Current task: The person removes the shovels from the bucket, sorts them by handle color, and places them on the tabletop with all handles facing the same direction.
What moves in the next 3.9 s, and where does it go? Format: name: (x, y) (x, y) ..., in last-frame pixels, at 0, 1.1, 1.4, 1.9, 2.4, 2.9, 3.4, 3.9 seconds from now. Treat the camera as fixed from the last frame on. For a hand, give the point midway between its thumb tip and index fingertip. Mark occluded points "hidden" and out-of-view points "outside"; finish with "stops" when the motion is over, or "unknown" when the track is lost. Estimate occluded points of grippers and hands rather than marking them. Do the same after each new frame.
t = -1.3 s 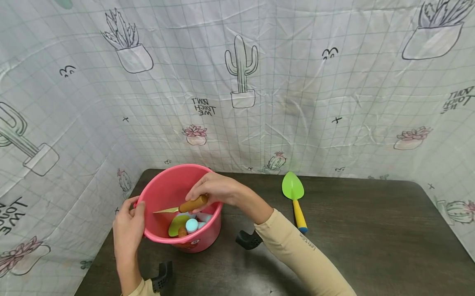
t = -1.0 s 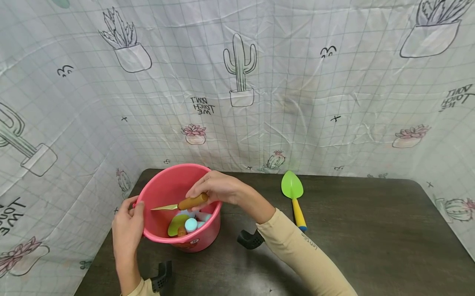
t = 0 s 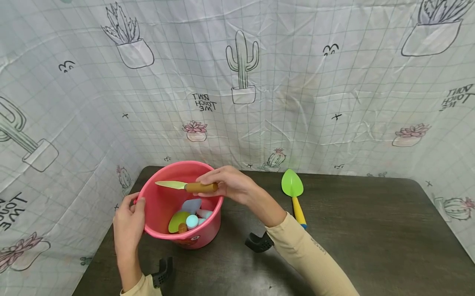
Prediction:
pale green trowel with wooden handle: (186, 187) (205, 169) (211, 167) (223, 165) (230, 163) (245, 163) (278, 165) (305, 170)
right hand: (206, 180) (214, 180) (219, 177) (230, 173) (238, 173) (255, 169) (286, 172) (311, 176)

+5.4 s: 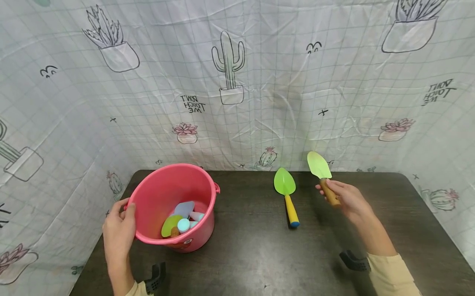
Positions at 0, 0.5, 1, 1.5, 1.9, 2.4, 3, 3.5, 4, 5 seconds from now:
pale green trowel with wooden handle: (324, 178) (323, 181) (323, 184) (323, 187) (322, 189) (321, 191) (320, 193) stops
right hand: (328, 181) (330, 184) (329, 188) (330, 191) (329, 194) (328, 195) (327, 199) (329, 199) (330, 194) (313, 170)

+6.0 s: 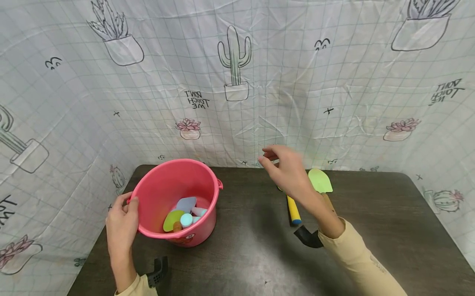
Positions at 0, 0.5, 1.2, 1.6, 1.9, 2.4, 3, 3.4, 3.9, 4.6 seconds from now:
right hand: (268, 155) (237, 157) (199, 165) (186, 177) (181, 185) (179, 191) (179, 206) (179, 210) (181, 212) (175, 216)

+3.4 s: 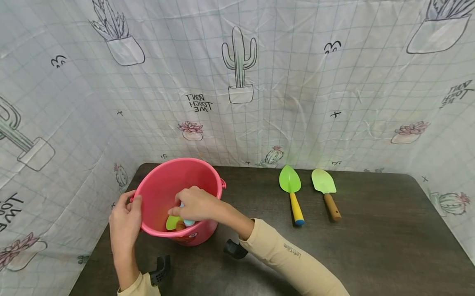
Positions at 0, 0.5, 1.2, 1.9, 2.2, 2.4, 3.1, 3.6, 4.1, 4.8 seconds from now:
bright green trowel with wooden handle: (177, 223) (177, 223) (177, 223) (176, 224) (176, 224) (175, 224) (178, 213) (178, 203) (182, 195) (187, 184)
right hand: (182, 213) (184, 215) (178, 219) (184, 224) (185, 226) (185, 226) (189, 207) (188, 201) (193, 196) (199, 190)

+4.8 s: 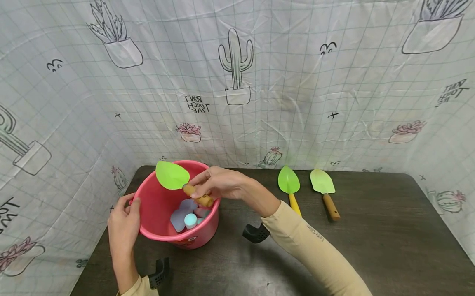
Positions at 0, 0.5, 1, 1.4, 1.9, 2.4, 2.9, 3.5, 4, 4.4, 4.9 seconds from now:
bright green trowel with wooden handle: (185, 186) (196, 170) (205, 165) (216, 158) (232, 155) (249, 157) (267, 156) (286, 154) (300, 155) (309, 156) (319, 157)
right hand: (197, 192) (207, 178) (217, 172) (228, 163) (244, 160) (260, 162) (277, 161) (296, 159) (310, 160) (318, 162) (329, 163)

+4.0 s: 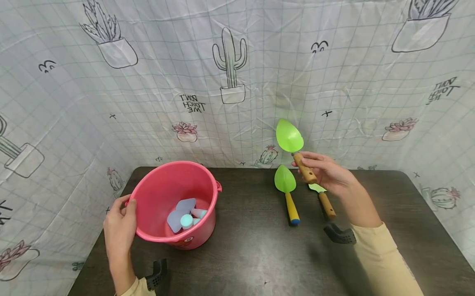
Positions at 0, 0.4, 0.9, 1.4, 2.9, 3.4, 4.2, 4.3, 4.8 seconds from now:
bright green trowel with wooden handle: (295, 152) (303, 153) (313, 154) (325, 157) (353, 170) (356, 172) (360, 180) (361, 180) (359, 189)
right hand: (305, 157) (313, 158) (323, 159) (335, 163) (362, 174) (364, 178) (367, 186) (367, 187) (366, 193)

